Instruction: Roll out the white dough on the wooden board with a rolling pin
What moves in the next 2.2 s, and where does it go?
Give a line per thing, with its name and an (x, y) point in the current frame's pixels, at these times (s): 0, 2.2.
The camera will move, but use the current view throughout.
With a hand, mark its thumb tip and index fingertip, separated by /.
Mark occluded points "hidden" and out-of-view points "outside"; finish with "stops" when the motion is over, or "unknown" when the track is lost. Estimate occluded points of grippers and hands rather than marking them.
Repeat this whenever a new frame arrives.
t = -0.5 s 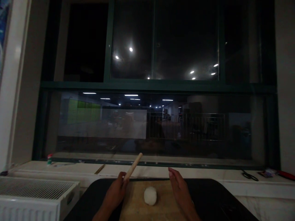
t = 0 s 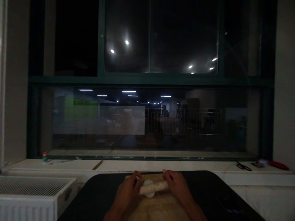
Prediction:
white dough: (148, 188) (151, 201)
wooden rolling pin: (153, 187) (153, 211)
left hand: (140, 179)/(143, 181) (136, 207)/(141, 196)

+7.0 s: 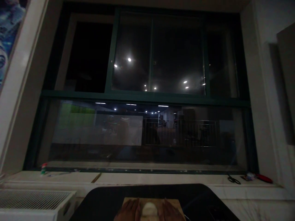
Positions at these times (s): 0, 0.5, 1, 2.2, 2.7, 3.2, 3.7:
white dough: (149, 210) (149, 209) (149, 208) (149, 208) (149, 219) (149, 214) (148, 207)
wooden rolling pin: (150, 219) (149, 217) (149, 215) (149, 214) outside outside (148, 201)

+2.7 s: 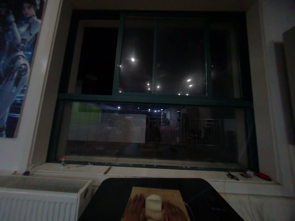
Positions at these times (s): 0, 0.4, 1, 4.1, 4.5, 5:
white dough: (153, 204) (153, 200) (152, 195) (160, 203) (159, 202) (157, 200)
wooden rolling pin: (154, 214) (153, 209) (152, 190) (171, 179) stops
left hand: (142, 210)/(145, 199) (140, 206)/(143, 197) (143, 188)/(143, 181) (160, 196)/(156, 188) unknown

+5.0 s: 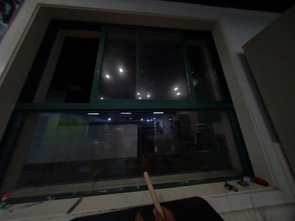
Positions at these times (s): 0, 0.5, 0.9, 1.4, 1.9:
wooden rolling pin: (159, 207) (160, 205) outside outside outside

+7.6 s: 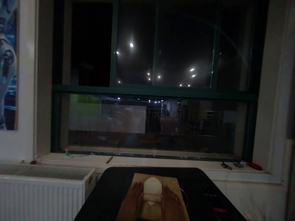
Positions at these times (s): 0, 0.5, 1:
wooden rolling pin: (152, 198) (161, 195) (169, 192)

